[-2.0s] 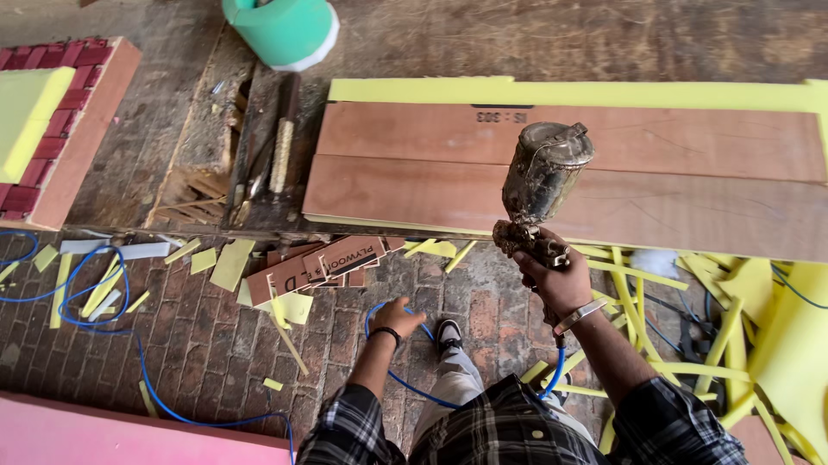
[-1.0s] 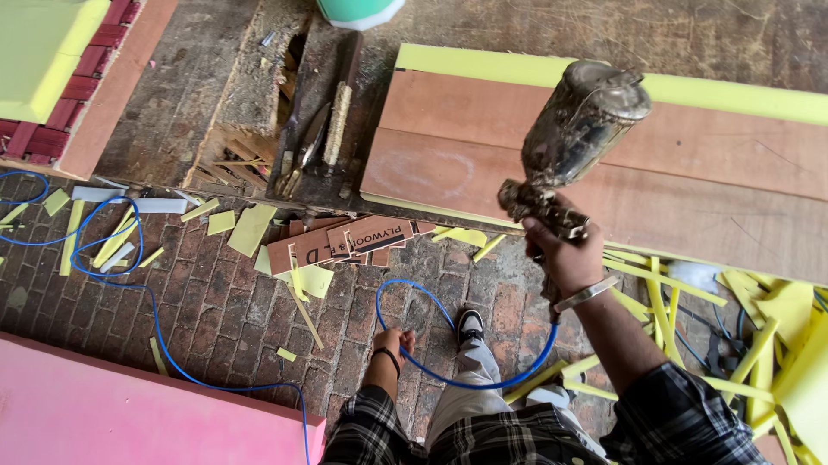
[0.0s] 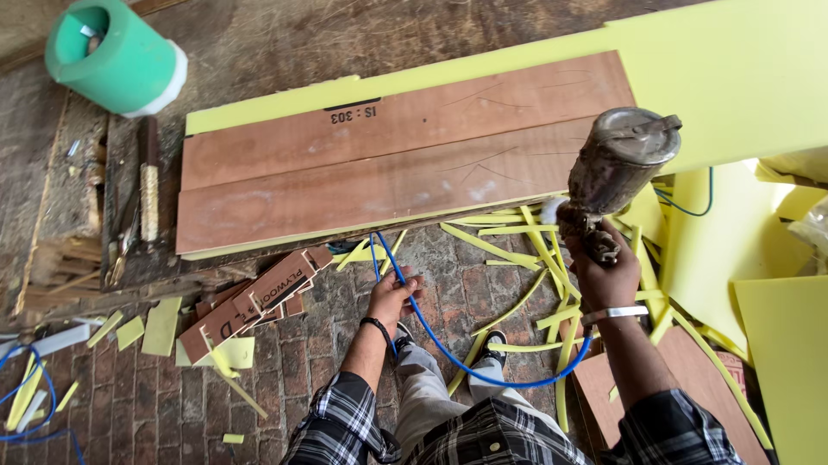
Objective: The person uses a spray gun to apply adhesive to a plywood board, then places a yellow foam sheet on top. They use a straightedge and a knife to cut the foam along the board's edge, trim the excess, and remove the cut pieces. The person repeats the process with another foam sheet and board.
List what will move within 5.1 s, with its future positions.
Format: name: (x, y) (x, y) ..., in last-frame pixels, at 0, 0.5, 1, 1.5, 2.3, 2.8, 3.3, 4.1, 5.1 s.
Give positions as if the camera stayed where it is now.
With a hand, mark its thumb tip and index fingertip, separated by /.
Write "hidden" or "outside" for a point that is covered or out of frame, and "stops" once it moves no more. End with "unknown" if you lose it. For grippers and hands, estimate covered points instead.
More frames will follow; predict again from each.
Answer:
metal spray gun with cup: (611, 187) (759, 194) (777, 182) (666, 174) (694, 118) (408, 115) (178, 152) (3, 138) (57, 174)
blue air hose: (446, 351) (487, 343) (499, 342) (482, 359) (450, 340) (372, 367) (265, 388) (112, 358) (126, 350)
left hand: (413, 283)/(411, 271) (453, 276)/(444, 259) (459, 279)/(451, 265) (439, 292)/(436, 274) (396, 306)/(387, 292) (299, 341)/(296, 330) (194, 362)/(198, 357) (64, 372)/(64, 381) (86, 356)/(105, 353)
right hand: (575, 241)/(596, 218) (681, 240)/(699, 221) (689, 237)/(701, 212) (617, 237)/(626, 213) (628, 178)/(649, 158) (411, 182)/(421, 152) (235, 208)/(243, 179) (64, 193)/(87, 164) (113, 219)/(134, 190)

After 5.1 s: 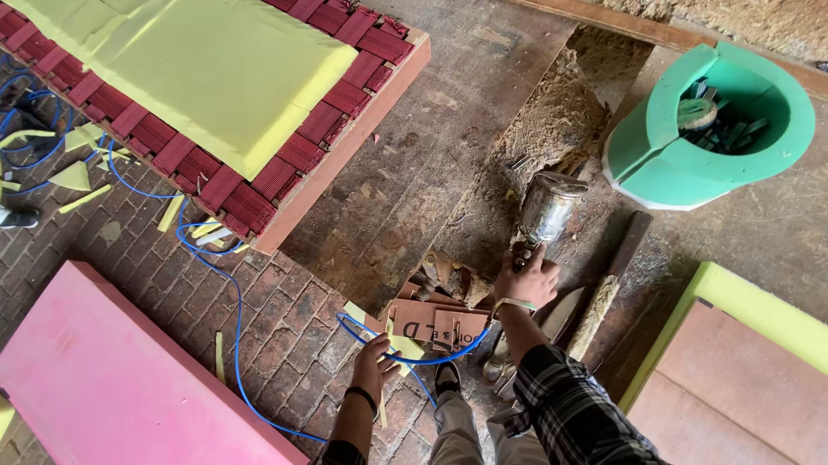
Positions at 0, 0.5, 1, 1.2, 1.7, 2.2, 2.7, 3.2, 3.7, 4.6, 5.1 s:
metal spray gun with cup: (543, 217) (575, 221) stops
blue air hose: (414, 362) (449, 352) (370, 317) stops
long plain plywood board: (718, 433) (718, 433) outside outside outside outside outside outside outside outside outside
left hand: (384, 343)/(387, 335) (468, 336)/(468, 344) (621, 401)/(619, 399) (583, 373)/(604, 369) (632, 401)/(641, 389) (737, 452)/(788, 458) outside (680, 436)/(672, 402) (584, 388)/(594, 360) (577, 381)/(584, 357) (572, 386)/(571, 357)
right hand: (507, 251)/(552, 243) (541, 339)/(557, 325) outside outside outside outside outside outside outside outside outside

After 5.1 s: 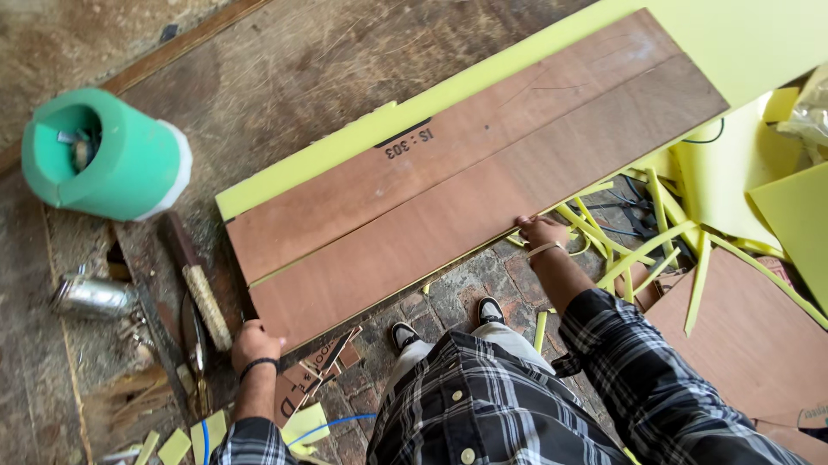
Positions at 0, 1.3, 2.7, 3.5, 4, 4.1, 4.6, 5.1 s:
long plain plywood board: (498, 200) (494, 213) (487, 217) (491, 219) (488, 221) (485, 219) (481, 215) (502, 225)
left hand: (285, 341)/(266, 329) (648, 189)/(623, 119) (657, 193)/(643, 122) (660, 194)/(637, 129) (663, 194)/(640, 128) (665, 193)/(645, 127) (577, 201)/(535, 176) (499, 243)/(461, 234)
right hand: (521, 216)/(525, 218) (733, 117)/(727, 114) (718, 76)/(695, 64) (724, 85)/(701, 65) (721, 87)/(698, 66) (720, 86)/(699, 65) (703, 80)/(696, 69) (549, 220)/(524, 195)

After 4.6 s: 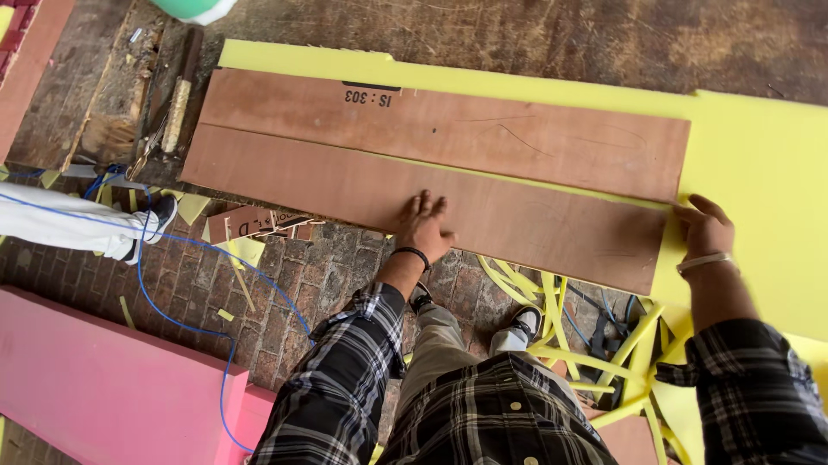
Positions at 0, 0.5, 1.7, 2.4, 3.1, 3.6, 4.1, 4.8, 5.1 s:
long plain plywood board: (420, 200) (451, 216) stops
long plywood board stamped IS:303: (436, 130) (436, 130) (362, 116) (383, 85) (386, 69) (395, 112) (396, 116) (423, 115) (438, 106)
left hand: (458, 236)/(445, 193) (389, 227)/(368, 201) (257, 139)/(233, 122) (238, 106)/(240, 104) (241, 83)/(243, 85) (251, 102)/(246, 113) (251, 105)/(242, 121) (248, 109)/(236, 90) (296, 100)/(289, 73)
right hand: (678, 211)/(689, 197) (429, 236)/(427, 202) (395, 210)/(431, 215) (400, 118)/(405, 104) (462, 57)/(468, 59) (470, 83)/(483, 87) (463, 89)/(474, 93) (449, 99)/(454, 94) (436, 131)/(448, 104)

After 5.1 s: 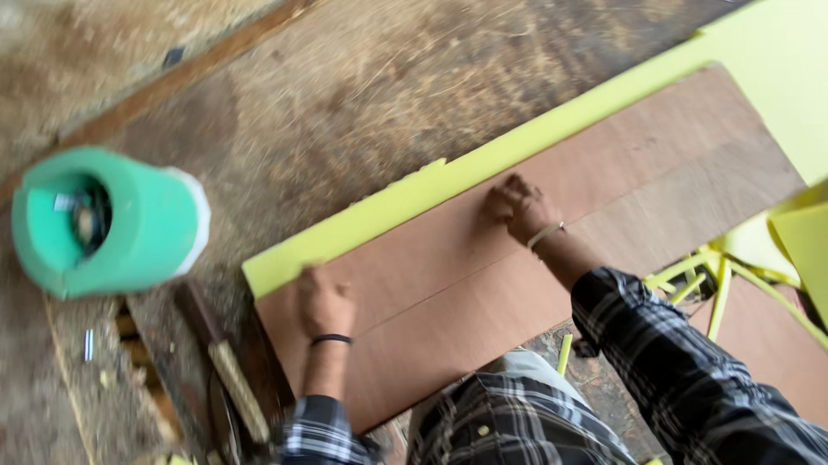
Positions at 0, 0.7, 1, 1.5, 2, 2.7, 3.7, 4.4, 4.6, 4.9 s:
long thin cutting blade: hidden hidden hidden hidden hidden hidden (333, 229) (338, 221) (344, 218) (405, 194)
left hand: (344, 285)/(317, 263) (617, 194)/(597, 149) (616, 202)/(595, 158) (616, 174)/(589, 148) (518, 240)/(483, 207) (318, 331)/(309, 329) (339, 248)/(323, 247) (340, 248)/(319, 248) stops
right hand: (502, 221)/(497, 189) (670, 165)/(688, 120) (700, 167)/(705, 114) (687, 169)/(669, 127) (555, 225)/(529, 190) (541, 253)/(553, 212) (382, 229)/(380, 219) (365, 210)/(341, 215) (365, 213)/(334, 217) (428, 190)/(403, 193)

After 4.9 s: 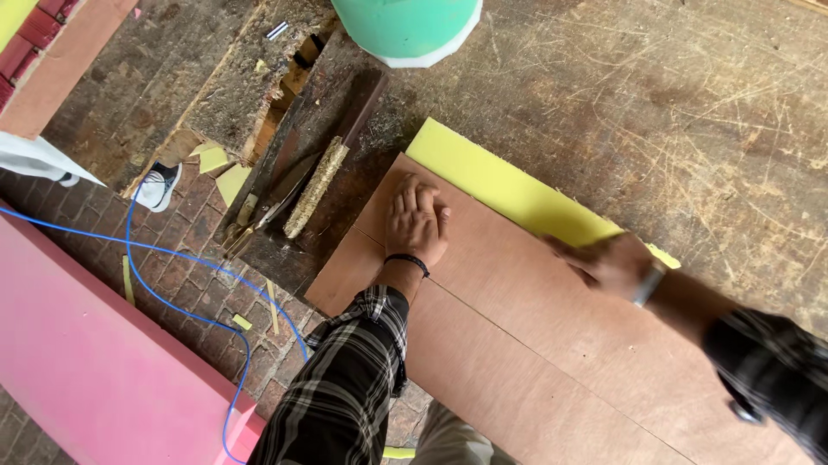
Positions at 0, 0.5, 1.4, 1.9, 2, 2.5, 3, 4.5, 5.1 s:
long thin cutting blade: (543, 239) (595, 279) (752, 372) (767, 377) (792, 401) outside outside outside outside
left hand: (443, 208)/(429, 190) (428, 202)/(418, 185) (678, 404)/(636, 366) (749, 446)/(706, 395) (746, 443)/(704, 393) (747, 440)/(708, 385) outside/(827, 435) outside (796, 448)/outside
right hand: (562, 258)/(543, 239) (618, 298)/(590, 272) (779, 390)/(756, 370) (795, 400)/(766, 380) (824, 422)/(804, 406) outside outside outside outside

